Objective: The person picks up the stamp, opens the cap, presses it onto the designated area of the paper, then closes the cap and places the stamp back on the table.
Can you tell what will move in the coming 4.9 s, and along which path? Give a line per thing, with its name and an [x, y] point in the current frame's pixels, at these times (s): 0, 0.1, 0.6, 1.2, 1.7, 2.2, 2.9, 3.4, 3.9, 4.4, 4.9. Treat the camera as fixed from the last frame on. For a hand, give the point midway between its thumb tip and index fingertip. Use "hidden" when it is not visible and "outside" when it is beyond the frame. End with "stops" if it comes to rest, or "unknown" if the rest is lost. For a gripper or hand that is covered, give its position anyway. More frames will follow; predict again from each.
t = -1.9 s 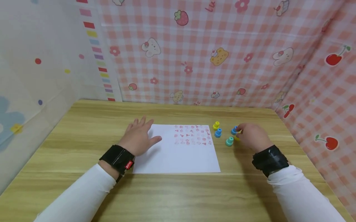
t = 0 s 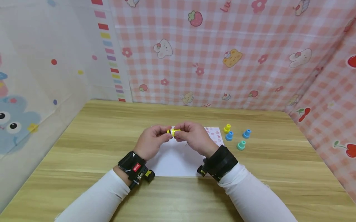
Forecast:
yellow stamp: [175, 132] [176, 130] [184, 118] [180, 123] [180, 126] [180, 127] [179, 127] [179, 127] [182, 120] [183, 123] [179, 132]
yellow stamp cap: [169, 132] [168, 130] [162, 127] [162, 127] [162, 128] [162, 128] [162, 128] [163, 128] [163, 129] [165, 131] [170, 133]
left hand: [171, 131] [170, 130] [165, 127] [165, 127] [165, 127] [165, 127] [165, 127] [165, 128] [165, 129] [168, 130] [172, 132]
right hand: [174, 131] [175, 129] [183, 117] [179, 122] [179, 124] [178, 125] [179, 125] [179, 126] [180, 119] [182, 122] [178, 130]

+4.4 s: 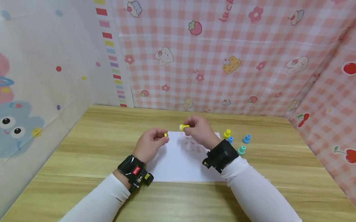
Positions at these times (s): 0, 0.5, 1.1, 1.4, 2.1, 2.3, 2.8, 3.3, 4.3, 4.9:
yellow stamp: [184, 127] [180, 136] [177, 141] [176, 141] [183, 144] [195, 140] [234, 135] [256, 143] [252, 148] hidden
yellow stamp cap: [166, 135] [170, 137] [173, 140] [172, 141] [179, 144] [190, 140] hidden hidden hidden hidden
left hand: [168, 134] [172, 136] [175, 140] [175, 141] [179, 141] [177, 139] [169, 139] [164, 139] stops
right hand: [182, 127] [178, 135] [176, 139] [175, 141] [182, 142] [193, 138] [231, 132] [252, 140] [248, 144] [234, 145]

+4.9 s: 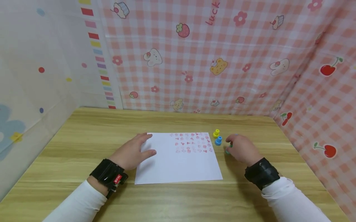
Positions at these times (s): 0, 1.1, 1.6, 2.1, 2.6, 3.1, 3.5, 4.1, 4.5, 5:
mint green stamp: [229, 149] [212, 145] [200, 141] [186, 141] [177, 145] [173, 146] stops
mint green stamp cap: hidden hidden [197, 141] [182, 142] [172, 145] [168, 146] stops
left hand: [155, 142] [158, 141] [163, 142] [168, 142] [172, 144] [172, 146] stops
right hand: [223, 144] [209, 142] [198, 139] [184, 139] [176, 142] [172, 145] stops

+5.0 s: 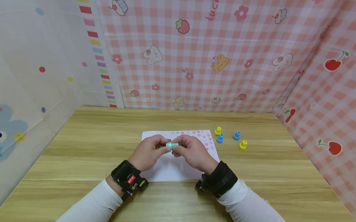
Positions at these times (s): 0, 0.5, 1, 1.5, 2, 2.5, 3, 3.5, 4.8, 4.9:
mint green stamp: [171, 146] [178, 139] [179, 128] [173, 131] [171, 135] [172, 135] [171, 135] [171, 135] [173, 128] [172, 129]
mint green stamp cap: [167, 146] [163, 139] [154, 135] stops
left hand: [171, 145] [166, 140] [159, 134] stops
right hand: [172, 144] [176, 138] [177, 126] [171, 129] [170, 132] [170, 133] [170, 133] [170, 133] [172, 126] [173, 127]

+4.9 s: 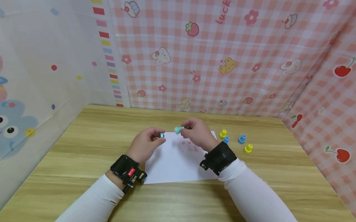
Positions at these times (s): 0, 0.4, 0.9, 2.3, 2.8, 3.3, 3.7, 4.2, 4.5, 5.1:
mint green stamp: [179, 129] [179, 136] [176, 141] [177, 146] [218, 140] [231, 144] [234, 146] [245, 150] [245, 152] [238, 148]
mint green stamp cap: [162, 136] [166, 137] [170, 141] [173, 147] hidden hidden hidden hidden hidden hidden
left hand: [166, 135] [170, 137] [173, 140] [177, 145] [168, 142] [163, 141] stops
right hand: [179, 128] [179, 135] [178, 140] [180, 145] [215, 137] [228, 141] [231, 142] [242, 147] [243, 148] [236, 145]

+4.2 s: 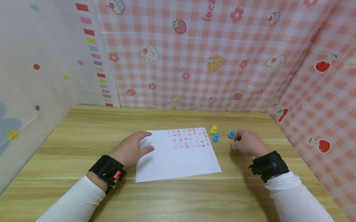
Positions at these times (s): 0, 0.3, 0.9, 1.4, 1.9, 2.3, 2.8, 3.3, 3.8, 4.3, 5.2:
mint green stamp: [234, 146] [235, 147] [228, 144] stops
blue stamp: [232, 134] [232, 134] [232, 134] [232, 134] [232, 134] [231, 135] [229, 131] [217, 125] [196, 129] [178, 136] [168, 142]
left hand: [153, 139] [153, 140] [153, 140] [153, 140] [153, 139] [152, 139] [153, 139] [156, 137] [160, 135] [165, 135] [169, 141]
right hand: [232, 142] [232, 143] [226, 140] [224, 140] [229, 128] [228, 130] [227, 127] [216, 123] [196, 128] [180, 134] [170, 141]

